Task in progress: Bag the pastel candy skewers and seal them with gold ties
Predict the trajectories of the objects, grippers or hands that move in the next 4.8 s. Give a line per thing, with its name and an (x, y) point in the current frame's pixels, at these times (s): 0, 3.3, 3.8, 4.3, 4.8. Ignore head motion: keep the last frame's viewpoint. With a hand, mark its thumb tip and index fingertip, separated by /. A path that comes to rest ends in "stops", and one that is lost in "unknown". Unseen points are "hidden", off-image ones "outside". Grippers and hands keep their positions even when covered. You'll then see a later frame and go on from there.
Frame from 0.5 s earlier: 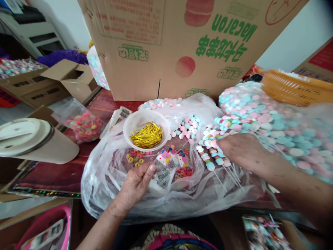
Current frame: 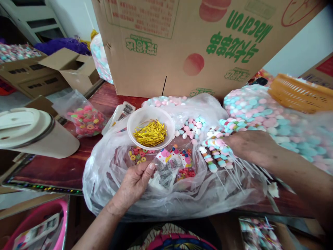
pastel candy skewer: hidden (203, 199) (188, 186) (183, 198) (193, 204)
clear printed candy bag: (166, 170) (176, 226) (179, 185) (188, 195) (197, 198)
left hand: (154, 166)/(156, 175) (224, 227)/(211, 198) (183, 199)/(177, 171) (213, 229)/(203, 210) (208, 208)/(197, 203)
right hand: (235, 143)/(228, 146) (224, 194)/(221, 199) (218, 178)/(220, 187) (212, 189)/(210, 195) (214, 181)/(215, 189)

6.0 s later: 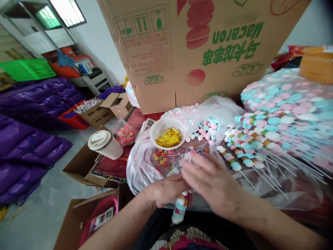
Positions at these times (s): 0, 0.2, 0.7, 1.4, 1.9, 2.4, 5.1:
pastel candy skewer: (181, 203) (172, 210) (164, 175) (148, 172) (172, 174) (181, 185) hidden
clear printed candy bag: (181, 203) (172, 210) (164, 175) (148, 172) (172, 176) (181, 186) hidden
left hand: (196, 188)/(192, 201) (195, 203)/(188, 210) (168, 176)/(173, 180) (150, 164)/(153, 167) (178, 158)/(177, 162) (184, 166)/(187, 169) (191, 155)/(186, 158)
right hand: (200, 178)/(187, 175) (197, 194)/(190, 195) (174, 151)/(178, 160) (179, 131)/(176, 133) (183, 160)/(188, 169) (184, 165)/(190, 173) outside

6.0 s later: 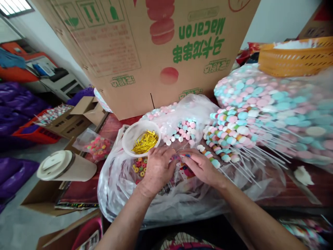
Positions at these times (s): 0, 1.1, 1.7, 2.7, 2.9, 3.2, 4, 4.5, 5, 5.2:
pastel candy skewer with white tip: (209, 156) (209, 156) (212, 153) (222, 152) (214, 158) (208, 181) (201, 179) (197, 180) (190, 178) (188, 182)
clear printed candy bag: (174, 167) (178, 167) (173, 174) (173, 177) (174, 175) (175, 182) (184, 184) (186, 184) (182, 181) (178, 184)
left hand: (178, 160)/(177, 156) (186, 179)/(182, 178) (166, 176)/(167, 178) (165, 178)/(169, 177) (164, 180)/(169, 176) (168, 178)/(172, 177) (195, 197)/(190, 179) (204, 202)/(198, 179) (192, 208)/(189, 164) (181, 200)/(179, 192)
right hand: (184, 158)/(177, 157) (185, 169)/(192, 180) (224, 168)/(221, 164) (219, 174)/(222, 178) (232, 179)/(231, 186) (241, 183)/(228, 180) (234, 176)/(225, 177) (222, 173)/(220, 176) (216, 175)/(217, 181) (215, 173)/(211, 176)

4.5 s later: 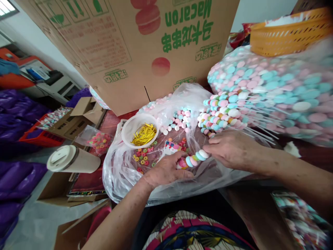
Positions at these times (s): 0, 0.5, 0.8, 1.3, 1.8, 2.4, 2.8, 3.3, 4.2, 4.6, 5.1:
pastel candy skewer with white tip: (190, 161) (184, 160) (181, 163) (182, 167) (185, 168) (172, 164) (173, 164) (173, 166) (167, 171) (162, 186) (146, 196)
clear printed candy bag: (180, 165) (176, 163) (174, 166) (174, 169) (179, 171) (169, 165) (171, 165) (170, 167) (168, 170) (164, 184) (150, 194)
left hand: (195, 178)/(191, 160) (185, 182)/(183, 147) (176, 178)/(175, 173) (184, 181)/(179, 172) (197, 181)/(191, 170) (179, 181)/(179, 152) (171, 178)/(171, 175) unknown
right hand: (211, 152)/(211, 155) (207, 155)/(208, 161) (205, 153)/(202, 156) (208, 157)/(200, 158) (198, 163)/(193, 163) (195, 150)/(198, 157) (204, 145)/(207, 153) (190, 153)/(194, 161) (174, 159)/(173, 154) (168, 166)/(172, 171) (167, 178)/(166, 180)

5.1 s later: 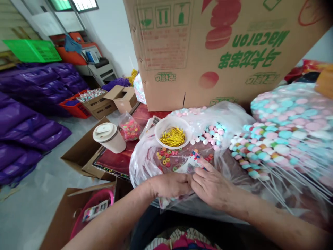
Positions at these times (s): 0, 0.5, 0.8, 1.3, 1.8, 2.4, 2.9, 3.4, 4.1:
pastel candy skewer with white tip: (174, 193) (159, 169) (150, 176) (156, 176) (156, 166) (174, 166) (183, 177) (182, 192) (217, 166)
clear printed candy bag: (174, 193) (159, 169) (150, 177) (156, 177) (156, 167) (174, 167) (183, 178) (182, 192) (217, 166)
gold twist tie: hidden hidden hidden hidden (174, 130) (175, 149) (183, 154) (191, 170) hidden
left hand: (195, 189)/(187, 197) (163, 167)/(167, 172) (155, 159)/(157, 164) (159, 159)/(159, 162) (157, 151)/(159, 155) (178, 149)/(180, 152) (190, 159)/(189, 168) (190, 170)/(192, 162) (207, 166)/(212, 179)
right hand: (196, 185)/(191, 187) (171, 143)/(171, 148) (174, 132)/(173, 134) (170, 139)/(173, 139) (178, 130)/(177, 135) (184, 154)/(178, 151) (191, 162)/(189, 140) (189, 174)/(193, 184) (217, 174)/(221, 189)

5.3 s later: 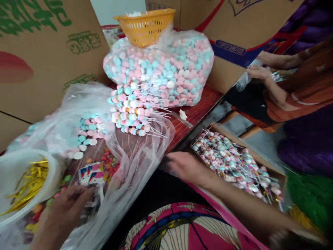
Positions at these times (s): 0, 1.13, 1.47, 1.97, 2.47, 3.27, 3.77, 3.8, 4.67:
pastel candy skewer with blue tip: hidden hidden hidden (109, 119) (84, 139) (98, 169) (108, 162) (108, 160) (115, 164)
clear printed candy bag: hidden (79, 199) (70, 199) (51, 219) (56, 212) (55, 222) (71, 206) (69, 206) (78, 207)
right hand: (173, 164)/(170, 162) (82, 183)/(105, 188) (128, 103)/(132, 103) (126, 117)/(128, 119) (59, 197)/(81, 191) (123, 158)/(115, 163) (133, 146)/(124, 151) (133, 146)/(123, 150) (138, 147)/(131, 151)

